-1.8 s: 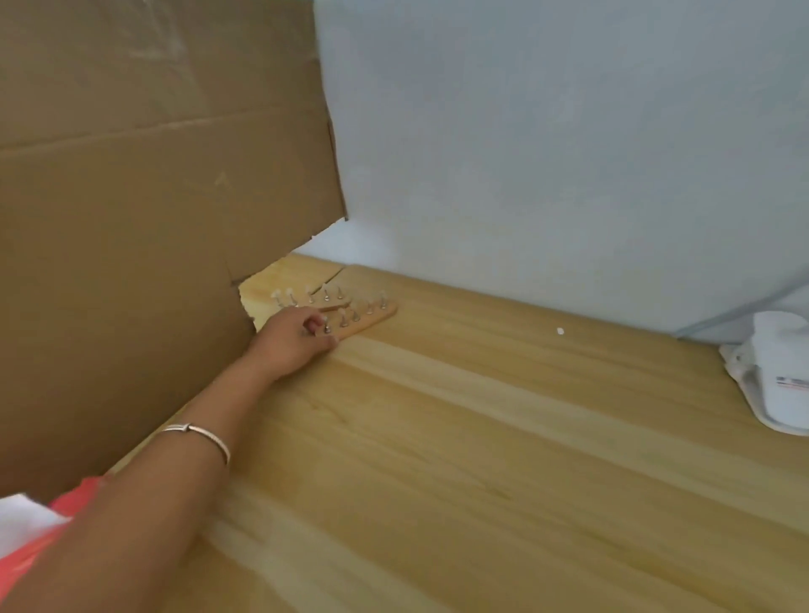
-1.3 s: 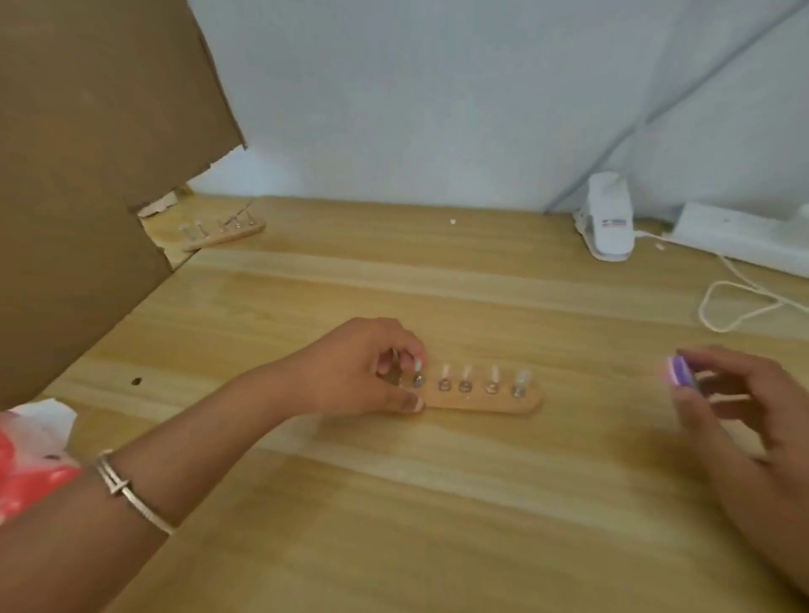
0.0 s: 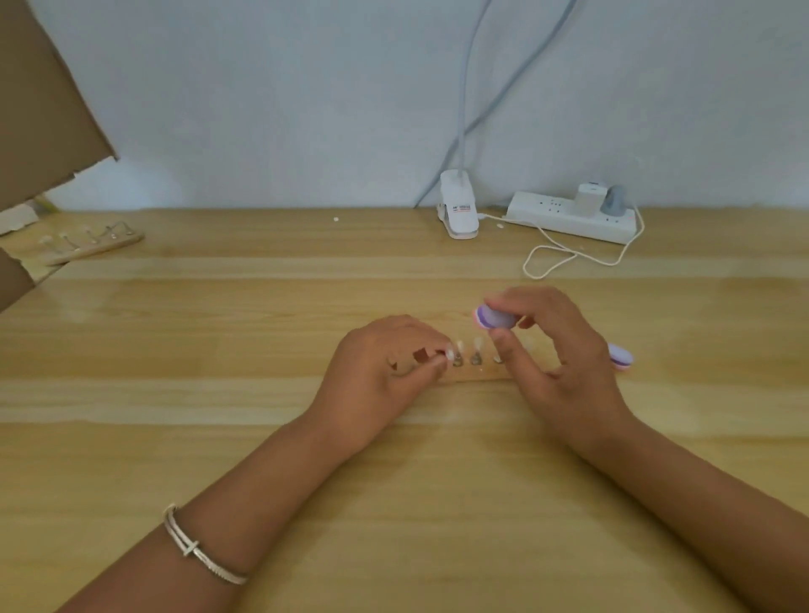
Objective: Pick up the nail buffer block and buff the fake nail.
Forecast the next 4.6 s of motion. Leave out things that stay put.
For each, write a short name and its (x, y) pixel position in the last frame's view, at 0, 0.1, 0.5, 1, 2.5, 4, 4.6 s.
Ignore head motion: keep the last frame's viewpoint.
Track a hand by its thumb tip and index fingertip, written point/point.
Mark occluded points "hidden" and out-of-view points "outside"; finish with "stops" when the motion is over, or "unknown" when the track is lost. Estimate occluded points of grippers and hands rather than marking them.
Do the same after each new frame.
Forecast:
purple and pink nail buffer block: (494, 316) (478, 358) (476, 372) (487, 369) (493, 362) (475, 387) (480, 375)
small metal nail stand: (444, 359) hidden hidden hidden (467, 372) hidden hidden
clear fake nail tip: (450, 354) hidden hidden hidden (473, 370) hidden hidden
left hand: (444, 358)/(455, 352) (452, 370)/(465, 359) (464, 372)/(477, 373) (473, 382)/(483, 381) (467, 377)/(483, 379) (468, 378)/(470, 407) (470, 378)/(484, 383)
right hand: (498, 330)/(490, 306) (492, 363)/(476, 338) (496, 366)/(475, 347) (514, 359)/(491, 342) (512, 355)/(496, 337) (503, 366)/(479, 352) (499, 369)/(479, 345)

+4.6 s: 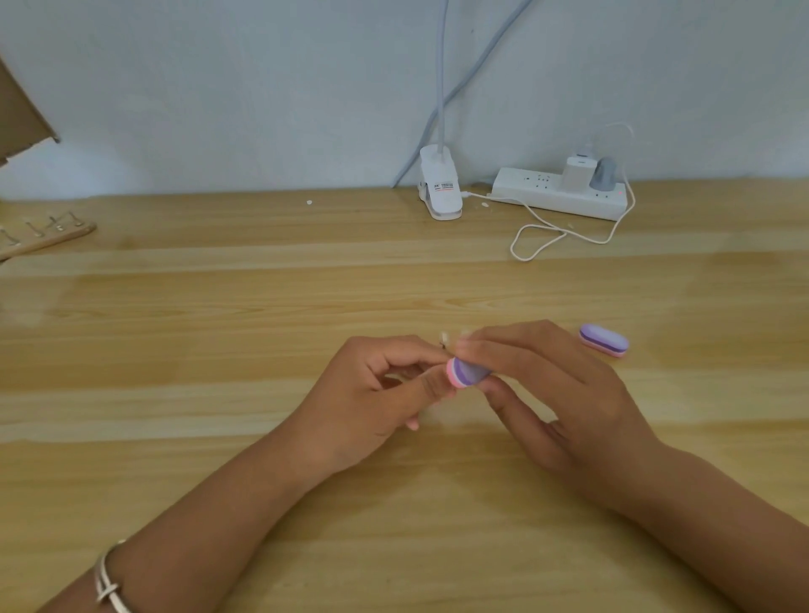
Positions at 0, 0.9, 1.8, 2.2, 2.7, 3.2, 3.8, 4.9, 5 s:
purple and pink nail buffer block: (466, 372) (455, 385) (472, 370) (464, 382) (486, 355) (459, 381) (458, 380) (476, 367) (476, 366)
right hand: (487, 364)/(464, 339) (484, 364)/(454, 349) (493, 357)/(474, 338) (482, 364)/(464, 348) (506, 347)/(488, 330) (490, 362)/(463, 344) (488, 361)/(460, 349) (496, 359)/(477, 333) (500, 358)/(476, 335)

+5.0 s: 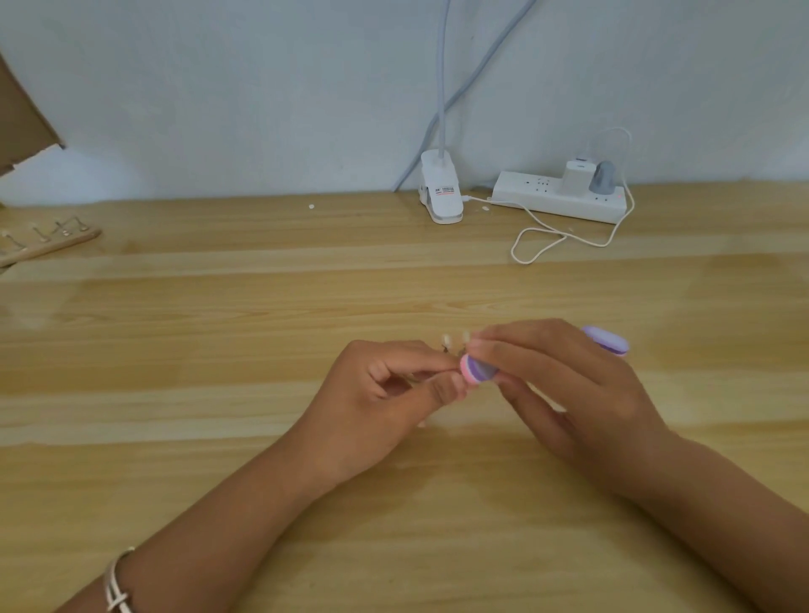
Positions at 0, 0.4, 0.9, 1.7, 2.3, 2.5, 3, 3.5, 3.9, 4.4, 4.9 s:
purple and pink nail buffer block: (478, 368) (489, 358) (476, 378) (467, 392) (488, 357) (482, 362) (468, 382) (474, 373) (459, 392) (467, 384) (467, 385)
left hand: (468, 381)/(479, 375) (456, 371)/(476, 386) (456, 374)/(472, 404) (461, 379)/(472, 415) (460, 373)/(470, 405) (455, 376)/(470, 397) (460, 381)/(474, 375) stops
right hand: (501, 360)/(477, 337) (512, 350)/(489, 329) (498, 361)/(475, 346) (497, 365)/(465, 355) (507, 351)/(484, 329) (504, 354)/(482, 332) (493, 369)/(469, 353) (499, 358)/(474, 346) (491, 373)/(461, 363) (500, 372)/(468, 363) (495, 366)/(467, 354)

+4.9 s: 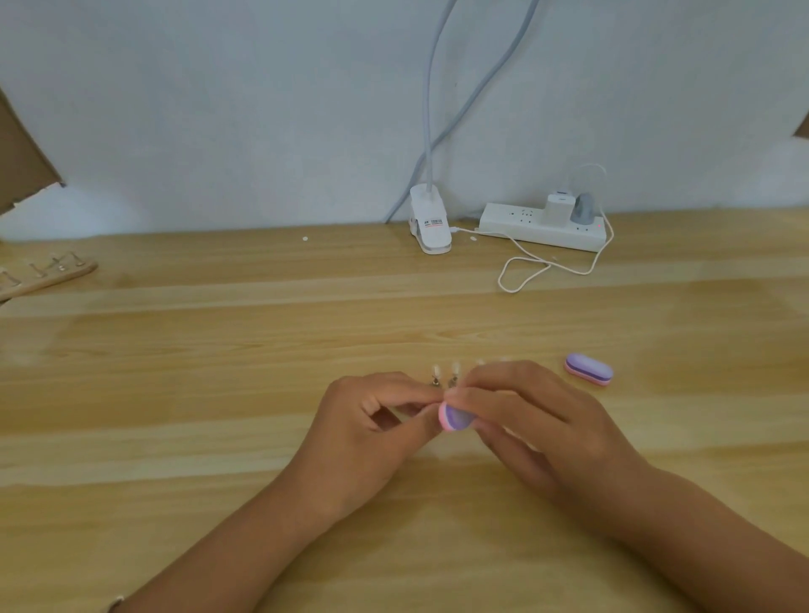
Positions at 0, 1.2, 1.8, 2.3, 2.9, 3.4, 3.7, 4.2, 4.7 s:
purple and pink nail buffer block: (456, 416) (475, 384) (473, 394) (461, 419) (476, 397) (462, 420) (453, 425) (479, 377) (440, 418)
left hand: (454, 413)/(462, 404) (440, 401)/(454, 415) (445, 402)/(462, 435) (449, 408)/(452, 448) (443, 397)/(443, 444) (447, 404)/(447, 454) (442, 399)/(445, 445) (445, 399)/(453, 423) (443, 415)/(461, 406)
right hand: (483, 396)/(455, 386) (503, 376)/(477, 358) (494, 380)/(475, 368) (484, 397)/(463, 378) (496, 385)/(478, 364) (486, 395)/(463, 387) (486, 394)/(457, 385) (502, 373)/(476, 348) (473, 396)/(441, 386)

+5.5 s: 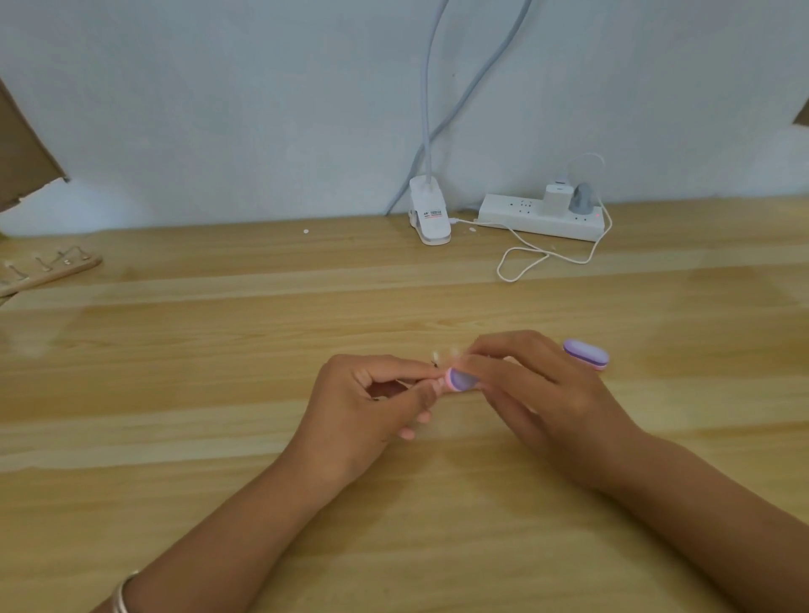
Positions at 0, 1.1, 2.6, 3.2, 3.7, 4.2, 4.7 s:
purple and pink nail buffer block: (461, 379) (482, 355) (460, 385) (477, 371) (452, 414) (481, 373) (463, 374)
left hand: (441, 389)/(448, 376) (445, 384)/(451, 385) (450, 378)/(456, 422) (449, 384)/(440, 431) (449, 398)/(448, 438) (448, 383)/(438, 427) (446, 395)/(459, 386)
right hand: (497, 360)/(467, 355) (504, 352)/(484, 333) (482, 372)/(462, 354) (500, 358)/(478, 337) (483, 385)/(456, 376) (500, 362)/(481, 345) (490, 367)/(466, 343)

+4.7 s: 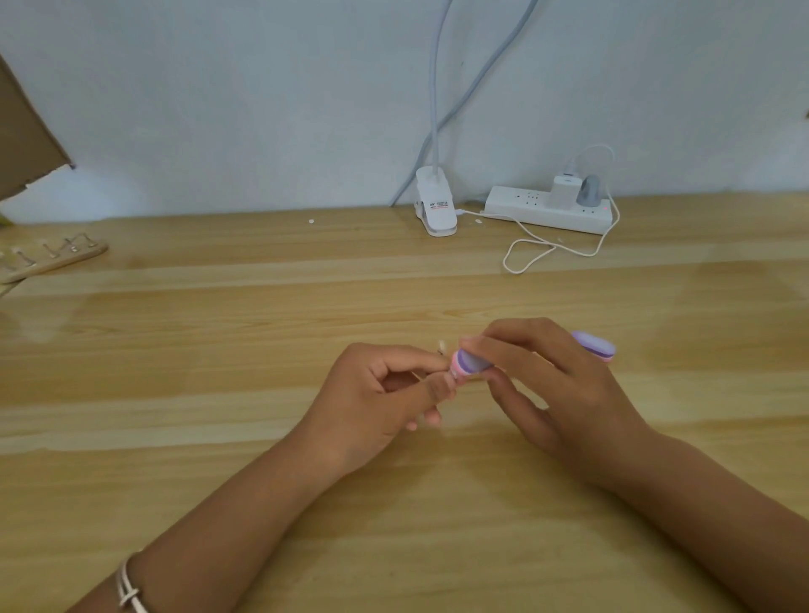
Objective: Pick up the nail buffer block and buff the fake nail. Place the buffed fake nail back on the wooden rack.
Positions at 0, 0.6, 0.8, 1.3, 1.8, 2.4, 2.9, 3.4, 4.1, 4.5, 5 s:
purple and pink nail buffer block: (470, 363) (465, 374) (451, 391) (458, 375) (476, 357) (471, 367) (489, 359) (451, 389) (587, 289) (459, 283) (460, 278)
small metal nail stand: hidden hidden hidden hidden (445, 375) (448, 370) (451, 366) (418, 344) (377, 318) (409, 347) (413, 351)
clear fake nail tip: hidden hidden hidden hidden (451, 375) (454, 369) (457, 364) (450, 344) (441, 318) (439, 318) (437, 313)
left hand: (453, 383)/(466, 375) (454, 382)/(464, 376) (460, 382)/(470, 372) (447, 383)/(461, 368) (445, 382)/(454, 370) (452, 370)/(466, 365) (448, 368)/(466, 376) (453, 375)/(469, 390) (373, 322)/(390, 324) (410, 353)/(418, 346) (428, 355)/(424, 348)
right hand: (497, 357)/(473, 332) (503, 355)/(467, 347) (494, 367)/(451, 357) (497, 361)/(461, 346) (509, 350)/(479, 337) (506, 356)/(470, 344) (509, 354)/(492, 337) (489, 362)/(451, 358) (581, 281)/(568, 275) (434, 315)/(442, 309) (433, 311)/(434, 312)

